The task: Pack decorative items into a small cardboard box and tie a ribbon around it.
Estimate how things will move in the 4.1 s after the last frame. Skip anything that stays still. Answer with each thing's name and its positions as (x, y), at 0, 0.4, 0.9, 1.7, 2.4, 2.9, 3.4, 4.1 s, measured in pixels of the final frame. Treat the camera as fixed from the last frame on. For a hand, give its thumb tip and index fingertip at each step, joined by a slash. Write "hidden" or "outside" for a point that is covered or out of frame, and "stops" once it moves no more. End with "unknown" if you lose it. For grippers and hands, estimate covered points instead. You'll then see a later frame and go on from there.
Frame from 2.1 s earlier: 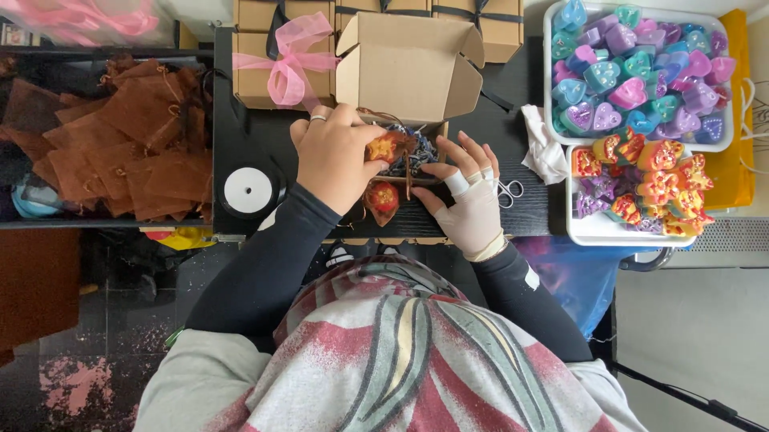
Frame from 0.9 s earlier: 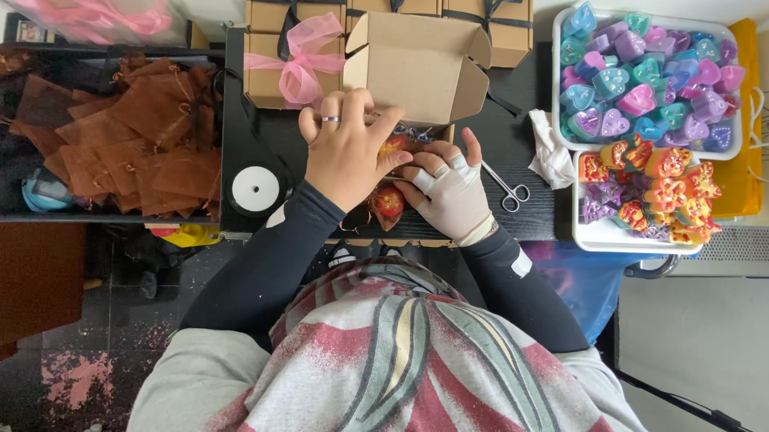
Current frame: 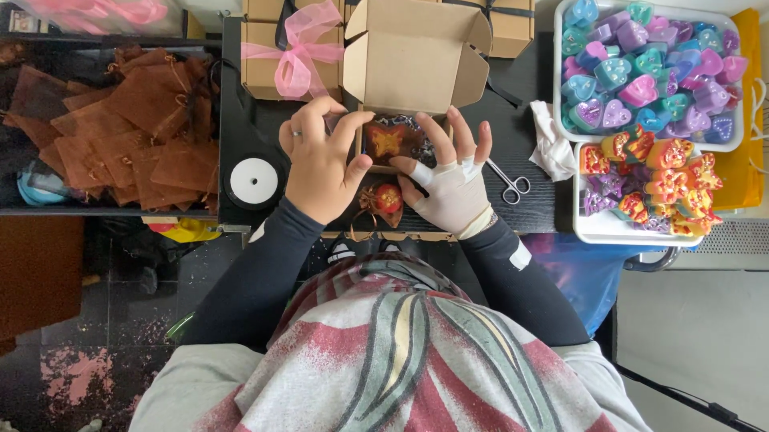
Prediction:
small cardboard box with hinged lid: (406, 138) (403, 138) (403, 138) (410, 141) (406, 150) (409, 152) (404, 153) (413, 158)
round red ornament in brown organza pouch: (386, 199) (386, 199) (401, 207) (466, 183) (432, 156) (434, 158) (429, 156) (437, 168)
left hand: (378, 159)/(369, 118) (401, 224)/(368, 178) (391, 227)/(394, 188) (385, 181)/(383, 162) (380, 189)/(382, 183) (386, 191)/(382, 185) stops
right hand: (405, 180)/(397, 163) (416, 176)/(412, 160) (428, 220)/(431, 200) (446, 204)/(479, 160) (401, 180)/(434, 124) (432, 177)/(439, 132) (425, 174)/(422, 129) (438, 192)/(468, 143)

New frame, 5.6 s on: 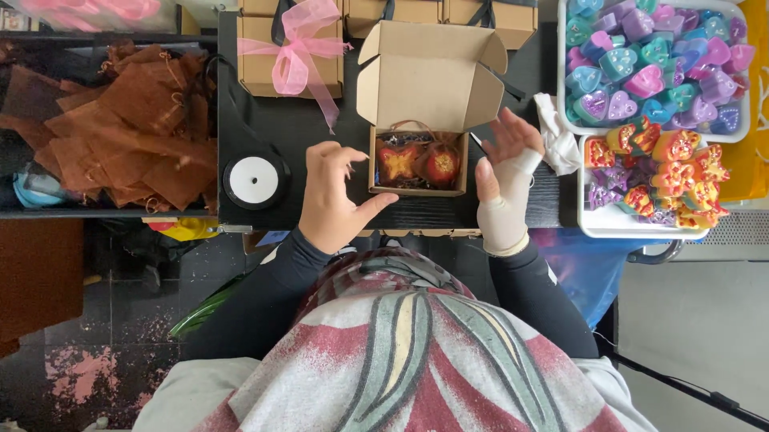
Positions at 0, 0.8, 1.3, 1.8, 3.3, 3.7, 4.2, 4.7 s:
small cardboard box with hinged lid: (418, 157) (402, 193) (409, 214) (417, 225) (421, 228) (425, 230) (419, 219) (407, 173)
butterfly ornament in brown organza pouch: (398, 161) (381, 198) hidden hidden hidden hidden hidden hidden
round red ornament in brown organza pouch: (441, 164) (428, 201) hidden hidden hidden hidden hidden hidden
left hand: (392, 198)/(368, 158) (394, 228)/(365, 155) (394, 228)/(379, 179) (398, 261)/(387, 210) (392, 263)/(363, 164) (396, 261)/(390, 240) (392, 257)/(365, 150) (400, 218)/(382, 132)
right hand: (480, 166)/(519, 118) (455, 259)/(452, 159) (431, 265)/(460, 185) (448, 252)/(469, 192) (443, 262)/(506, 168) (452, 265)/(484, 239) (454, 238)/(481, 245) (546, 243)/(567, 239)

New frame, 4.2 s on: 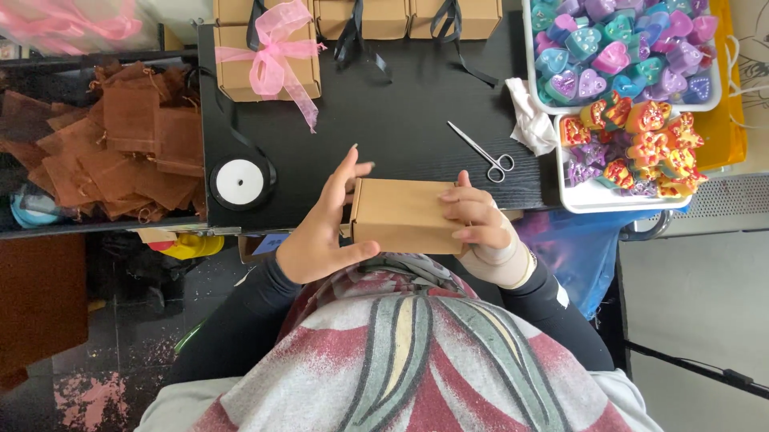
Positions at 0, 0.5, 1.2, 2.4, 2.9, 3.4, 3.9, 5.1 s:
small cardboard box with hinged lid: (408, 216) (399, 172) stops
length of sheer pink ribbon: hidden hidden hidden (532, 250) (539, 249) (536, 251) (569, 258) (368, 222)
blue plastic bag of shredded paper: (571, 258) (571, 258) (537, 267) (533, 269) (530, 267) (528, 266) (511, 263) (569, 258)
left hand: (379, 252)/(345, 150) (388, 215)/(361, 132) (471, 297)/(489, 296) (473, 254)/(473, 229) (471, 252)/(472, 228) (471, 251)/(472, 229) (468, 260)/(470, 235) (295, 211)/(293, 229)
right hand: (441, 231)/(464, 234) (536, 230)/(556, 225) (533, 241)/(526, 242) (542, 249)/(537, 251) (552, 254)/(560, 257) (547, 261)/(540, 252) (580, 258)/(577, 265) (480, 218)/(485, 221)

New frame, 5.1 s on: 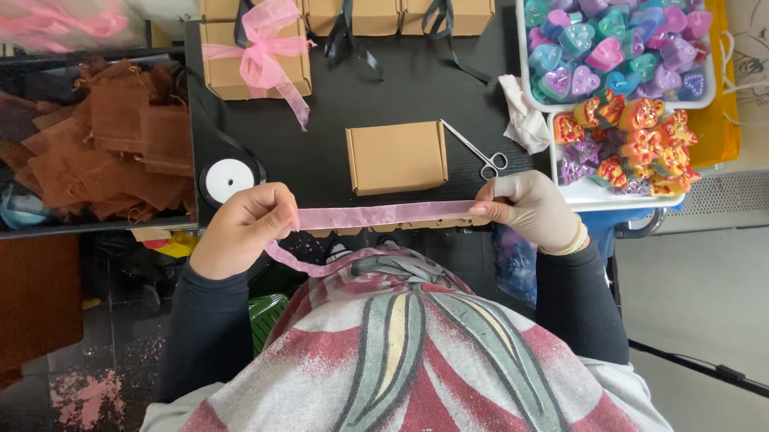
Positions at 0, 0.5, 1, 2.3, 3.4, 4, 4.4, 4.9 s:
small cardboard box with hinged lid: (396, 157) (396, 154) (391, 166) (379, 196) (371, 193) stops
length of sheer pink ribbon: (361, 217) (346, 228) (364, 228) (431, 168) (427, 169) (427, 194) (427, 173) (431, 176)
left hand: (286, 207)/(285, 225) (319, 213)/(311, 222) (346, 194)/(384, 191) (360, 186)/(361, 171) (331, 177)/(307, 119) (426, 214)/(416, 138) (394, 249)/(389, 152) (378, 250)/(411, 176)
right hand: (475, 212)/(480, 215) (424, 195)/(418, 123) (399, 226)/(446, 151) (456, 142)/(449, 110) (447, 147)/(438, 120) (402, 189)/(401, 188) (450, 142)/(426, 153) (473, 149)/(468, 164)

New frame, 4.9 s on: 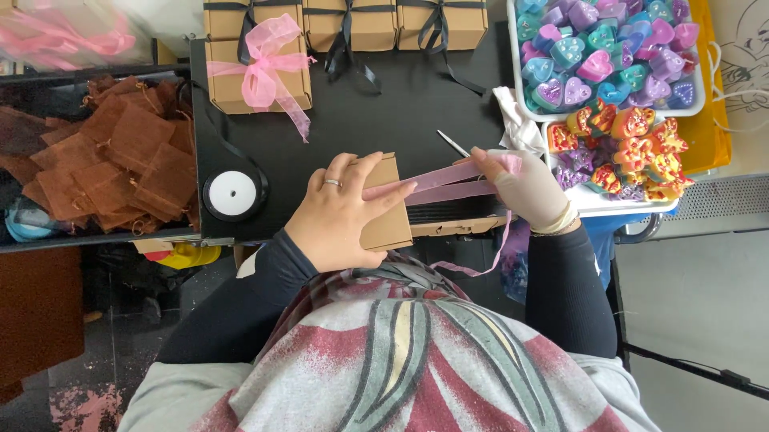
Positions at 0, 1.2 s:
length of sheer pink ribbon: (433, 184) (421, 166)
left hand: (380, 255)/(413, 183) (412, 196)/(414, 169)
right hand: (472, 157)/(468, 171) (344, 278)/(313, 266)

